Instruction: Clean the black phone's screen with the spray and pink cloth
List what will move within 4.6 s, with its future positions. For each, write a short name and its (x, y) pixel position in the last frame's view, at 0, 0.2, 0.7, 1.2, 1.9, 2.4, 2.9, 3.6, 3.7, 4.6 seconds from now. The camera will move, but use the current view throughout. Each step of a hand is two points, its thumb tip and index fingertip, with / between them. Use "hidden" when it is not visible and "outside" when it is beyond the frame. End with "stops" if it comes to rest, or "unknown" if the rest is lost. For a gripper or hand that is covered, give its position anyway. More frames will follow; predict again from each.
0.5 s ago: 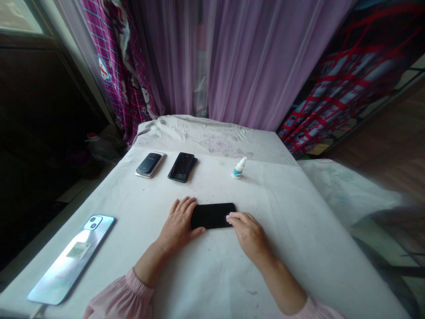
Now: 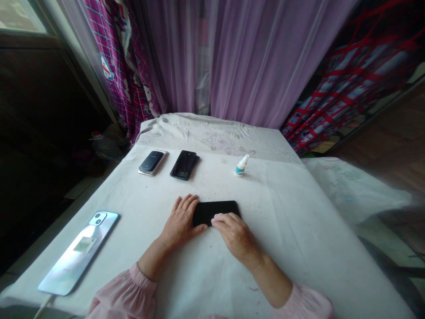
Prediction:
pink cloth: (216, 218) (234, 217) (220, 217) (219, 217) (221, 207) (212, 205) (226, 201) (224, 203) (219, 210) (228, 217)
right hand: (218, 224)/(210, 223) (237, 224)/(227, 222) (222, 225)/(214, 225) (221, 223)/(214, 223) (225, 208)/(217, 209) (216, 205)/(210, 207) (228, 201)/(221, 202) (227, 204)/(220, 204) (221, 213)/(214, 212) (232, 221)/(222, 219)

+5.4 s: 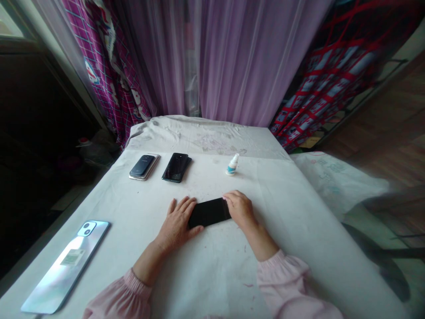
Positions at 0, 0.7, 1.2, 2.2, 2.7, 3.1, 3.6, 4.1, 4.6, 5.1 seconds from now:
black smartphone: (210, 212) (210, 212) (210, 212) (212, 215) (208, 218) (213, 216) (212, 217) (211, 217) (212, 216) (216, 222)
pink cloth: (225, 198) (226, 199) (230, 204) (221, 203) (206, 206) (218, 204) (230, 204) (212, 207) (241, 212) (240, 209)
right hand: (228, 197)/(221, 198) (229, 200)/(223, 201) (232, 206)/(227, 206) (221, 203)/(219, 206) (208, 204)/(206, 208) (220, 203)/(217, 207) (231, 204)/(227, 207) (214, 207)/(211, 210) (245, 207)/(238, 205) (242, 202)/(235, 202)

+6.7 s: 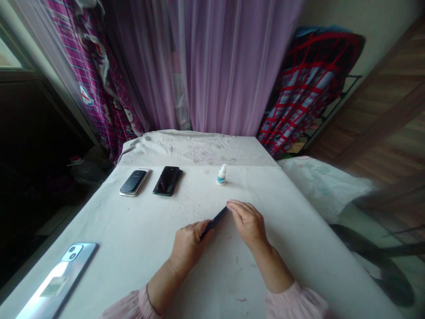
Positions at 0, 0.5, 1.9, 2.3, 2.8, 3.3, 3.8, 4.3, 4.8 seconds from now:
black smartphone: (215, 221) (215, 222) (215, 219) (214, 220) (214, 222) (215, 220) (213, 228) (213, 233) (211, 233)
pink cloth: (230, 206) (220, 214) (203, 230) (209, 221) (224, 208) (212, 222) (248, 213) (238, 225) (229, 222)
left hand: (209, 230)/(212, 225) (210, 231)/(214, 225) (202, 241)/(209, 230) (200, 240)/(207, 229) (201, 241)/(207, 229) (202, 241)/(209, 230) (195, 249)/(204, 239) (206, 256)/(196, 223) (206, 254)/(197, 225)
right hand: (235, 207)/(226, 204) (226, 216)/(215, 213) (206, 242)/(195, 234) (213, 231)/(203, 224) (228, 214)/(217, 211) (216, 230)/(206, 225) (249, 202)/(243, 199) (236, 212)/(234, 208) (230, 225)/(223, 217)

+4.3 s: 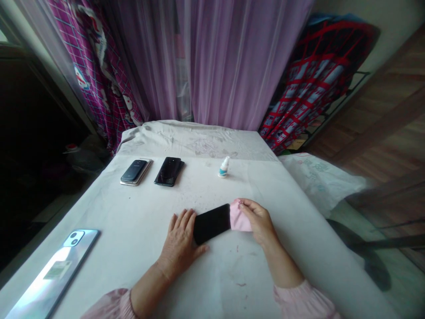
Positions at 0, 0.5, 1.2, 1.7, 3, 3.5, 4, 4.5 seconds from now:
black smartphone: (214, 223) (212, 223) (213, 224) (206, 227) (216, 222) (214, 223) (210, 225) (211, 225)
pink cloth: (239, 216) (230, 213) (225, 206) (202, 210) (246, 221) (234, 210) (214, 212) (218, 210)
right hand: (238, 204)/(236, 201) (231, 216)/(225, 208) (230, 207)/(221, 208) (206, 210)/(202, 211) (242, 212)/(243, 211) (235, 210)/(228, 207) (220, 216)/(210, 214) (221, 214)/(212, 212)

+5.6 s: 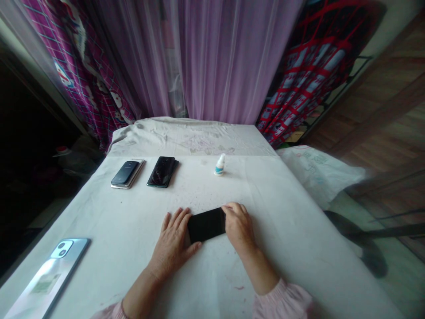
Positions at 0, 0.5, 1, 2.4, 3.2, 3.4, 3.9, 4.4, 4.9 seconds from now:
black smartphone: (209, 224) (209, 224) (210, 223) (211, 223) (207, 201) stops
pink cloth: (224, 207) (231, 209) (228, 213) (235, 221) (230, 200) (222, 203) (228, 203) stops
right hand: (228, 212)/(219, 208) (235, 214)/(225, 209) (232, 218)/(222, 214) (237, 228)/(227, 222) (235, 204)/(225, 199) (225, 208)/(216, 204) (232, 207)/(223, 203) (232, 206)/(222, 202) (232, 204)/(223, 200)

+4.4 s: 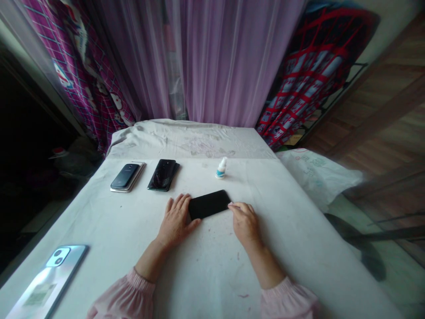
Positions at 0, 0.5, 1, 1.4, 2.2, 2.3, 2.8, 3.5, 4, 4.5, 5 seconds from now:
pink cloth: (230, 206) (230, 204) (216, 210) (226, 210) (231, 209) (228, 204) (230, 206) (213, 197) (216, 195) (224, 195) (222, 198)
right hand: (235, 210)/(224, 206) (235, 208)/(225, 204) (222, 213)/(212, 211) (231, 214)/(220, 210) (236, 212)/(226, 208) (233, 207)/(223, 204) (235, 209)/(225, 205) (217, 199)/(210, 199) (219, 198)/(212, 199) (227, 197)/(219, 196) (225, 202)/(217, 201)

